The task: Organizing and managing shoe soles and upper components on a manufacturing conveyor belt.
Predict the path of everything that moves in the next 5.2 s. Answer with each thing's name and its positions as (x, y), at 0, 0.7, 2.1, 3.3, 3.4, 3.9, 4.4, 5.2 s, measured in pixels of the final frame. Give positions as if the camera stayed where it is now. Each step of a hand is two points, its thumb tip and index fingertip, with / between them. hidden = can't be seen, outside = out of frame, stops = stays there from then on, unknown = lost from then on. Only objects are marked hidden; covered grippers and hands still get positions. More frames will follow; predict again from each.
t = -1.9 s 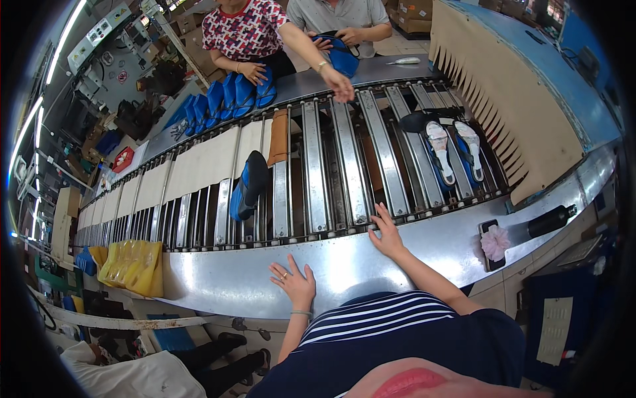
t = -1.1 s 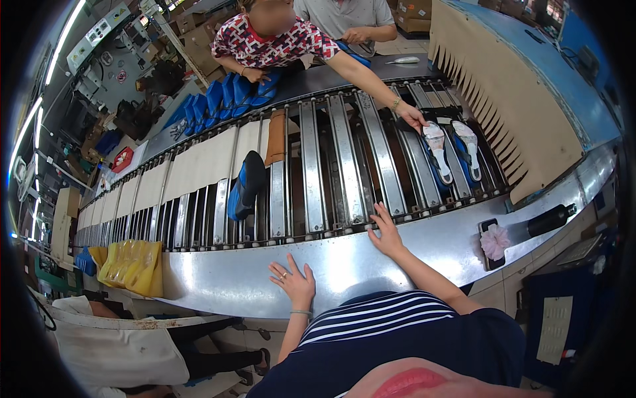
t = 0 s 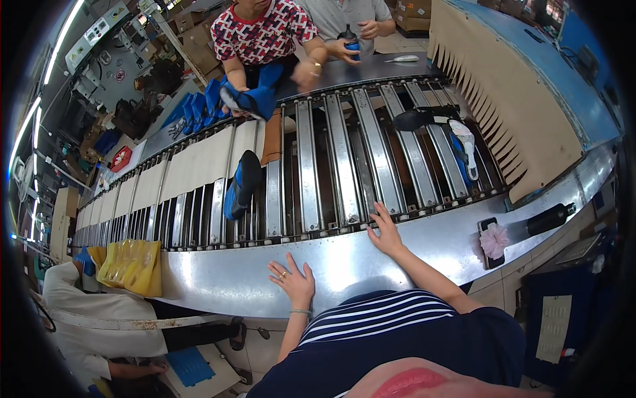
left hand: (306, 266)/(286, 255) (307, 266)/(288, 255) (287, 268)/(268, 258) (283, 264)/(265, 257) (283, 265)/(265, 257) (286, 266)/(269, 257) (293, 268)/(273, 257) unknown
right hand: (369, 228)/(371, 216) (371, 228)/(372, 217) (349, 231)/(352, 218) (347, 230)/(351, 217) (347, 230)/(351, 216) (350, 231)/(353, 215) (356, 230)/(358, 218) unknown

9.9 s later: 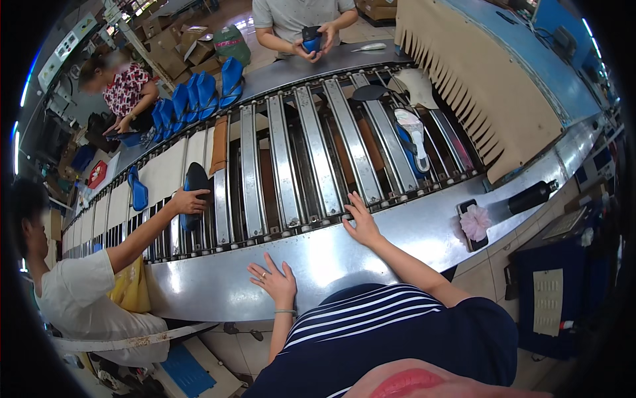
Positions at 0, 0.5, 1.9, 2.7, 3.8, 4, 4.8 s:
black shoe sole: hidden hidden (443, 100) (443, 100) (443, 100) (442, 101) (433, 110)
right hand: (345, 220)/(347, 207) (346, 220)/(347, 208) (347, 219)/(349, 208) (348, 218)/(350, 207) (429, 136)/(428, 134) (445, 118)/(442, 119) (445, 130)/(436, 119)

